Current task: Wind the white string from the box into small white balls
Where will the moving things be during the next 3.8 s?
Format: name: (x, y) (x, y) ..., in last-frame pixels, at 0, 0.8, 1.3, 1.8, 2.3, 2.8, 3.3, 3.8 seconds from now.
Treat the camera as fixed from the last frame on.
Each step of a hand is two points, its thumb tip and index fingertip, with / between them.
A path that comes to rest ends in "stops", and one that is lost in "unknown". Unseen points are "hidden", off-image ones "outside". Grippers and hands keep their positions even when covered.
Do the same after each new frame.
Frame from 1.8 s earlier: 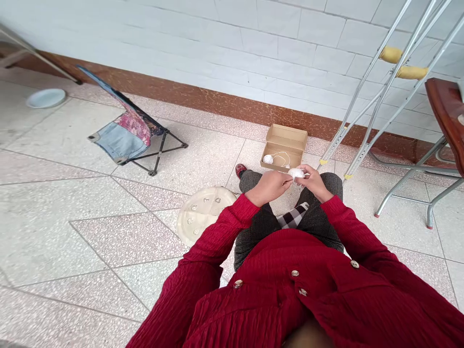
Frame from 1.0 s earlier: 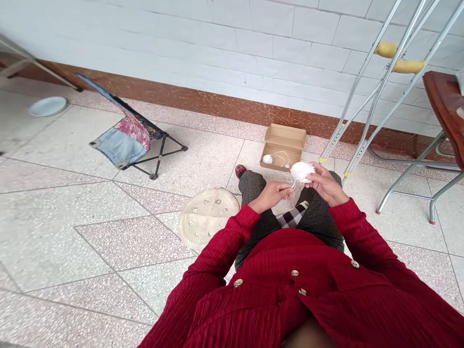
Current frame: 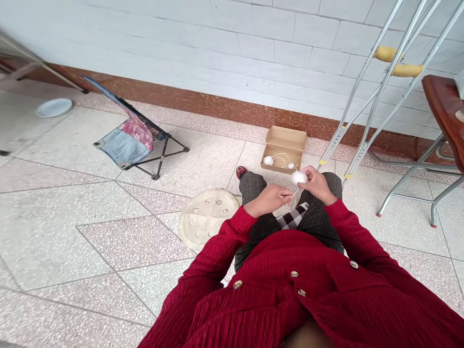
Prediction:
ball of white string: (299, 179) (310, 163) (292, 201) (302, 180) (320, 167) (306, 171) (337, 150) (310, 161)
left hand: (294, 197)/(288, 206) (295, 191)/(294, 199) (289, 188)/(289, 194) (290, 190)/(292, 190) (281, 182)/(282, 184) (303, 175)/(306, 171) (276, 178)/(279, 180) (303, 170)/(306, 161)
right hand: (299, 184)/(302, 173) (313, 167)/(313, 158) (299, 208)/(292, 194) (308, 185)/(300, 171) (324, 172)/(320, 155) (312, 176)/(306, 164) (341, 155)/(340, 140) (315, 166)/(310, 154)

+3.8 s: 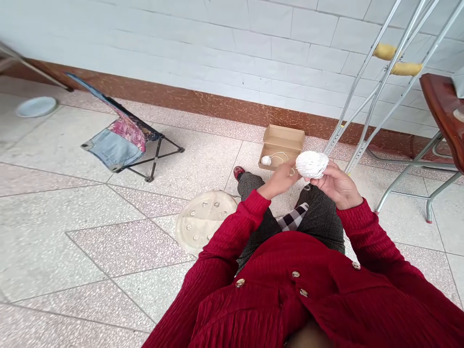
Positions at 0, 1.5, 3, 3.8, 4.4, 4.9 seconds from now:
ball of white string: (312, 164) (306, 163) (303, 172) (294, 162) (288, 177) (299, 157)
left hand: (304, 173)/(306, 163) (296, 191)/(294, 198) (291, 186)/(292, 189) (290, 185)/(289, 192) (281, 165)/(280, 172) (293, 185)/(291, 196)
right hand: (317, 170)/(311, 156) (304, 172)/(311, 159) (301, 178)/(302, 166) (293, 171)/(296, 156) (291, 185)/(286, 170) (300, 161)/(303, 152)

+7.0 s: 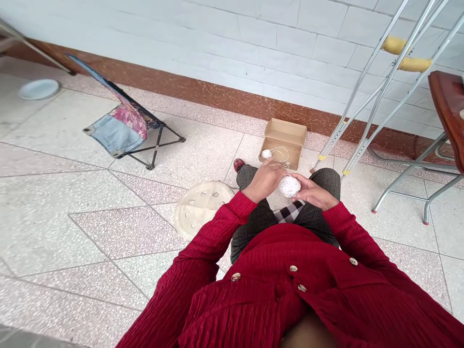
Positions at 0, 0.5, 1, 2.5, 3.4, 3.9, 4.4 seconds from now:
ball of white string: (289, 186) (286, 193) (308, 167) (310, 158) (306, 160) (302, 172) (287, 195)
left hand: (286, 172)/(285, 177) (275, 161)/(281, 164) (285, 169)/(289, 168) (293, 192)/(290, 200) (294, 193)/(288, 202) (292, 184)/(288, 194) (286, 178)/(285, 184)
right hand: (296, 196)/(288, 175) (286, 201)/(282, 184) (313, 169)/(304, 159) (307, 166)/(311, 151) (305, 171)/(309, 157) (302, 180)/(307, 166) (290, 206)/(288, 188)

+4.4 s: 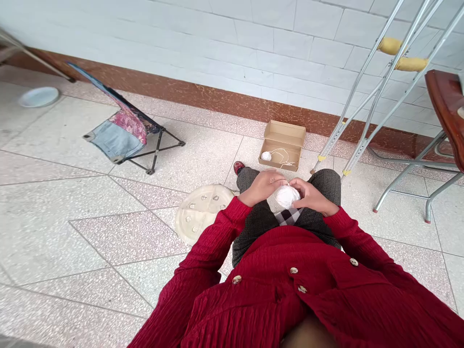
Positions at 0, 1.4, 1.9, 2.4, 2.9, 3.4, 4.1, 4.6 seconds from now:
ball of white string: (288, 197) (308, 162) (293, 190) (298, 172) (289, 188) (295, 174) (304, 162) (292, 194)
left hand: (286, 181)/(286, 187) (294, 196)/(289, 207) (286, 176)/(283, 184) (290, 188)/(284, 198) (286, 173)/(284, 180) (291, 190)/(285, 198) (292, 189)/(287, 199) (285, 177)/(282, 185)
right hand: (291, 208)/(288, 191) (306, 169)/(313, 159) (298, 199)/(291, 181) (296, 180)/(303, 167) (293, 198)/(290, 173) (292, 181)/(298, 168) (302, 171)/(305, 157) (297, 198)/(290, 181)

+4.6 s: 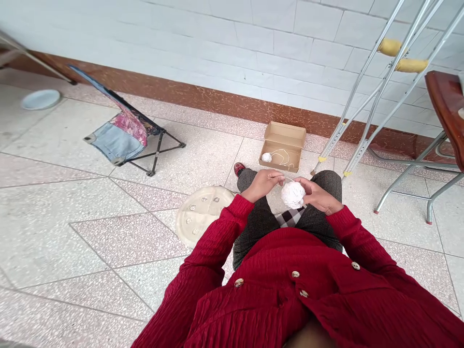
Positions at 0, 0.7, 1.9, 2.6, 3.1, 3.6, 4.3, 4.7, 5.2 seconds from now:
ball of white string: (293, 195) (289, 194) (308, 165) (291, 212) (315, 189) (300, 207) (298, 178) (307, 194) (319, 166)
left hand: (285, 178)/(283, 186) (287, 180)/(286, 186) (292, 194)/(288, 205) (290, 200)/(288, 204) (303, 202)/(299, 213) (298, 192)/(295, 197) (300, 189)/(296, 196) (302, 178)/(299, 182) (310, 188)/(304, 197)
right hand: (298, 200)/(291, 182) (293, 202)/(288, 184) (308, 174)/(310, 158) (297, 219)/(291, 203) (320, 194)/(315, 177) (304, 210)/(296, 196) (300, 183)/(302, 170) (314, 197)/(302, 185) (317, 173)/(321, 162)

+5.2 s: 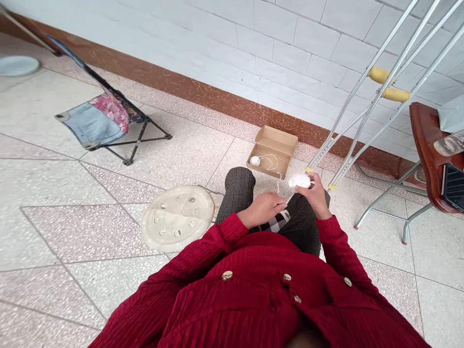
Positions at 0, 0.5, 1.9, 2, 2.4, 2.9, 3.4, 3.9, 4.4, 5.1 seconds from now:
ball of white string: (299, 182) (281, 199) (267, 181) (268, 180) (272, 180) (280, 171) (264, 199) (279, 193) (272, 195) (272, 202)
left hand: (286, 204)/(280, 212) (270, 203)/(266, 205) (305, 202)/(308, 195) (295, 190)/(298, 186) (263, 175)/(267, 164) (273, 191)/(270, 201) (264, 183)/(263, 189) (271, 205)/(265, 213) (266, 198)/(265, 207) (267, 189)/(268, 196)
right hand: (296, 189)/(302, 178) (280, 212)/(277, 193) (263, 182)/(259, 175) (265, 185)/(261, 176) (273, 185)/(272, 169) (280, 175)/(283, 164) (267, 203)/(268, 191) (277, 199)/(283, 187) (277, 200)/(275, 181) (277, 205)/(271, 190)

